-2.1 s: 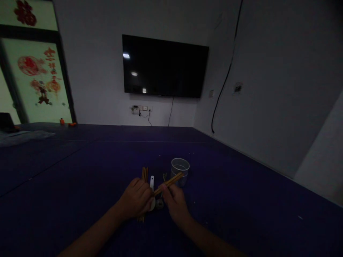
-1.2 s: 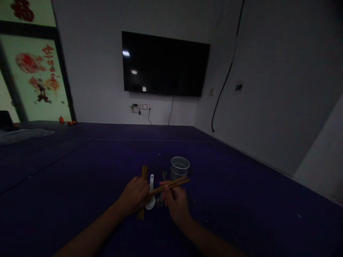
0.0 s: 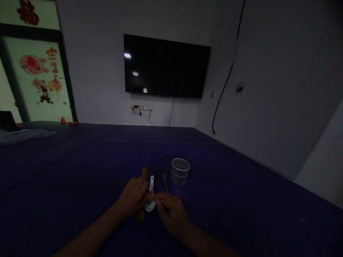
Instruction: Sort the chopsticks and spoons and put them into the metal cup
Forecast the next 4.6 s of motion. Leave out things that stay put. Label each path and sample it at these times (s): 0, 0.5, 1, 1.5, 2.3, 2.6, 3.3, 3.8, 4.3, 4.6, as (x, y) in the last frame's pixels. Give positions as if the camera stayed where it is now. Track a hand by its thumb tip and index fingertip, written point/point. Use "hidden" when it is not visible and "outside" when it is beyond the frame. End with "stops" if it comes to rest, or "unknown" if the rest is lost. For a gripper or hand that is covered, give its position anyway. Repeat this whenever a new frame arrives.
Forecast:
pair of wooden chopsticks: (167, 203) (182, 189) (206, 166) (193, 161) (191, 159) stops
left hand: (149, 191)/(147, 193) (141, 182)/(139, 186) (143, 185)/(138, 192) (143, 185)/(139, 192) (143, 185)/(139, 191) (143, 185)/(138, 192) (143, 186)/(139, 191) (143, 187)/(140, 192) stops
right hand: (156, 202)/(147, 199) (180, 188)/(171, 186) (204, 163)/(196, 165) (191, 157)/(187, 165) (198, 168)/(207, 157) (163, 200)/(162, 204) (153, 204)/(158, 213) (152, 204)/(158, 213) (151, 207)/(156, 214) (149, 211)/(154, 215)

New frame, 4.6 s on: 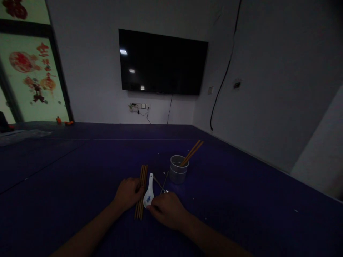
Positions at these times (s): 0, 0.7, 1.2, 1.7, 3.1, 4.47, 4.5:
right hand: (148, 208)/(154, 212) (149, 206)/(154, 210) (157, 191)/(157, 196) (157, 196)/(159, 199) (167, 192)/(159, 194) (159, 194)/(154, 196) (159, 194)/(154, 196)

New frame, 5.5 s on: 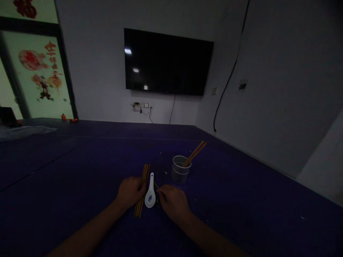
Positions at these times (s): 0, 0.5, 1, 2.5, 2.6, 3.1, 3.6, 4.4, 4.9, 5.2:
pair of wooden chopsticks: (142, 191) (142, 191) (141, 191) (143, 171) (150, 179) (179, 191) (209, 164) (196, 160) stops
left hand: (145, 185)/(140, 191) (141, 182)/(137, 189) (141, 183)/(136, 189) (139, 177)/(139, 179) (144, 182)/(143, 185) (147, 183)/(148, 175) (144, 180)/(142, 185) (144, 183)/(140, 190) (147, 185)/(138, 192) (146, 185)/(138, 192)
right hand: (162, 193)/(155, 194) (162, 193)/(155, 193) (161, 193)/(156, 194) (160, 190)/(156, 188) (159, 189)/(157, 183) (177, 189)/(168, 190) (211, 160)/(201, 163) (188, 162)/(187, 165) (194, 162)/(198, 159) (179, 188)/(182, 191)

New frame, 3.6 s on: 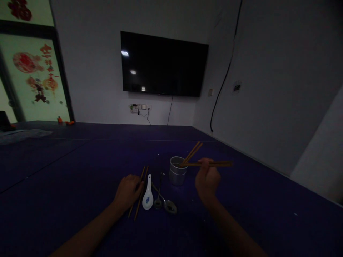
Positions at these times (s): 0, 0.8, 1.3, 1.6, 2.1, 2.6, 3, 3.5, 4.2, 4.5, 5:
pair of wooden chopsticks: (205, 164) (193, 161) stops
pair of wooden chopsticks: (140, 193) (140, 193) (140, 193) (139, 192) (137, 189) (138, 180) (168, 188) (201, 168) (191, 158) stops
left hand: (142, 182)/(140, 187) (142, 185)/(137, 192) (145, 187)/(136, 195) (144, 187)/(136, 194) (140, 190)/(136, 192) (138, 182)/(138, 183) (152, 200)/(152, 200) (145, 179)/(144, 185) (146, 185)/(145, 190) stops
right hand: (207, 160)/(197, 163) (185, 163)/(184, 166) (190, 162)/(195, 159) (176, 188)/(179, 191) (156, 195)/(160, 203) (157, 192)/(156, 193) (164, 185)/(158, 193) (197, 164)/(191, 166) (187, 159)/(184, 164) (187, 160)/(185, 164) (188, 163)/(198, 158)

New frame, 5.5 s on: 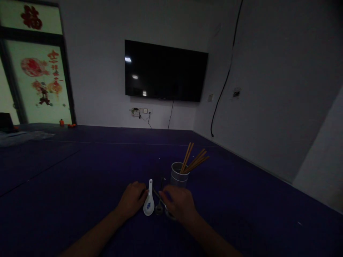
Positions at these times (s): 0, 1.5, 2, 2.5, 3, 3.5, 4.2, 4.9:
large metal spoon: (164, 204) (178, 193) (189, 173) (185, 172) hidden hidden hidden hidden
right hand: (163, 192)/(165, 195) (170, 190)/(168, 192) (185, 171)/(185, 172) (182, 172)/(183, 178) (187, 174)/(195, 163) (157, 199)/(161, 204) (154, 203)/(163, 208) (153, 206)/(162, 209)

